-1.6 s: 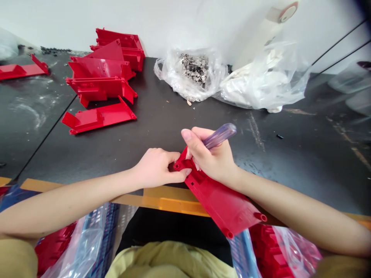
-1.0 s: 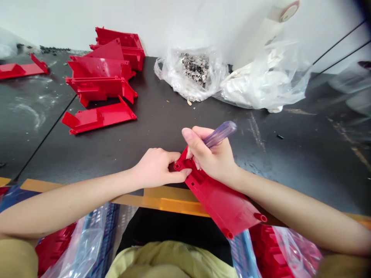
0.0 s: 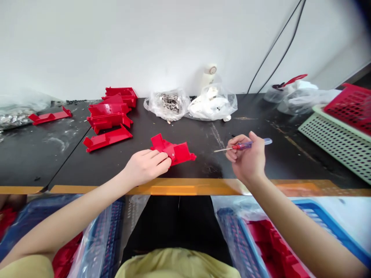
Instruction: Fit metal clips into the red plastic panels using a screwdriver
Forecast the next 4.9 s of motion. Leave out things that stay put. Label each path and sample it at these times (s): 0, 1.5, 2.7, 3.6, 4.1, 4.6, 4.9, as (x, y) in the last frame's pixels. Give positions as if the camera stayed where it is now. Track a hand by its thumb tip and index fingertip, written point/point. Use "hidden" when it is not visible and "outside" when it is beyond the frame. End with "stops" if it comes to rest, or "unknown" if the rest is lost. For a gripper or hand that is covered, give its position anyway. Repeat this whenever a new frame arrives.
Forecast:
red plastic panel: (173, 152) (163, 159) (164, 159) (164, 159) (165, 159) stops
purple-handled screwdriver: (243, 146) (184, 171) (183, 169) (183, 169) (187, 171) stops
left hand: (168, 161)/(165, 163) (170, 183)/(164, 161) (168, 180)/(162, 162) (163, 173)/(162, 161) (162, 174)/(163, 159) (171, 172)/(168, 159) (172, 175)/(166, 165)
right hand: (246, 131)/(235, 144) (183, 173)/(183, 173) (182, 172)/(181, 174) (182, 167)/(188, 174) (185, 174)/(186, 174) stops

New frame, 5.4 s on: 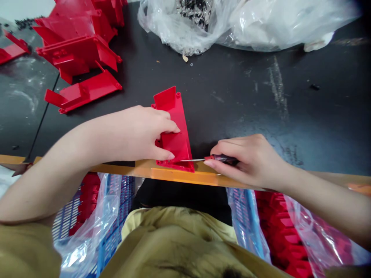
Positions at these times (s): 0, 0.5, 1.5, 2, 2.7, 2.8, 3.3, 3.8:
red plastic panel: (175, 135) (177, 135) (179, 135) (180, 135) (178, 128) (179, 128) (180, 131) (173, 124)
purple-handled screwdriver: (211, 158) (212, 156) (207, 158) (206, 158) (207, 153) (207, 153) (208, 151) (220, 142)
left hand: (173, 156)/(173, 141) (179, 154)/(177, 141) (176, 158)/(169, 140) (179, 162)/(166, 142) (181, 152)/(164, 136) (180, 152)/(163, 137) (182, 151)/(172, 132) (174, 133)/(171, 121)
right hand: (206, 161)/(215, 163) (208, 162)/(204, 159) (201, 159)/(210, 159) (200, 161)/(209, 159) (199, 153)/(209, 160) (199, 151)/(211, 160) (195, 148)/(225, 163) (212, 141)/(214, 152)

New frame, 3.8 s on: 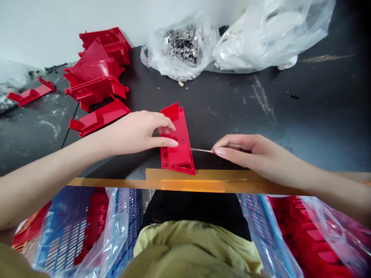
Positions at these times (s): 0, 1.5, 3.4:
red plastic panel: (177, 139) (176, 139) (173, 152)
purple-handled screwdriver: (219, 151) (196, 161) hidden
left hand: (178, 147)/(175, 137) (175, 164)/(172, 145) (193, 173)/(179, 162)
right hand: (211, 151)/(215, 161) (189, 160)/(205, 168) unknown

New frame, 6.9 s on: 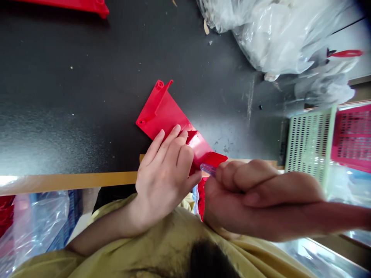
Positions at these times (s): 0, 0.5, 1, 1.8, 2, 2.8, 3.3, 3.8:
purple-handled screwdriver: hidden hidden (219, 178) (211, 165) (211, 166) (239, 159) (255, 164) (266, 167)
left hand: (205, 163)/(194, 154) (210, 165)/(193, 151) (207, 164)/(195, 153) (201, 160)/(193, 154) (199, 159)/(194, 154) (198, 159)/(192, 154) (192, 156)/(193, 151) (207, 169)/(193, 149)

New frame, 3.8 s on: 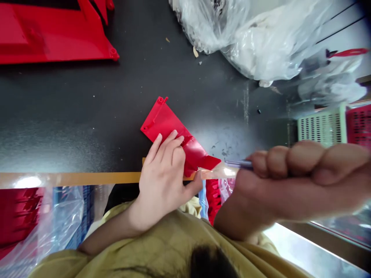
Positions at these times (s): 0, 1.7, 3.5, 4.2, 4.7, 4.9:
purple-handled screwdriver: (246, 164) (225, 162) (205, 158) (214, 161) (204, 158) (199, 156)
left hand: (202, 169)/(188, 152) (203, 163)/(200, 139) (206, 156)/(195, 138) (199, 161)/(199, 141) (202, 159)/(197, 140) (201, 156)/(197, 139)

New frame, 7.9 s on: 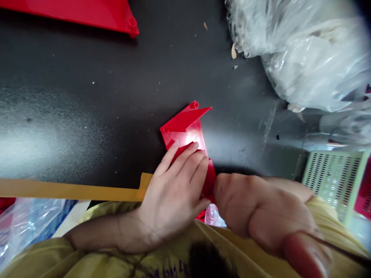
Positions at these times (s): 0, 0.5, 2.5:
purple-handled screwdriver: (255, 212) (242, 198) hidden

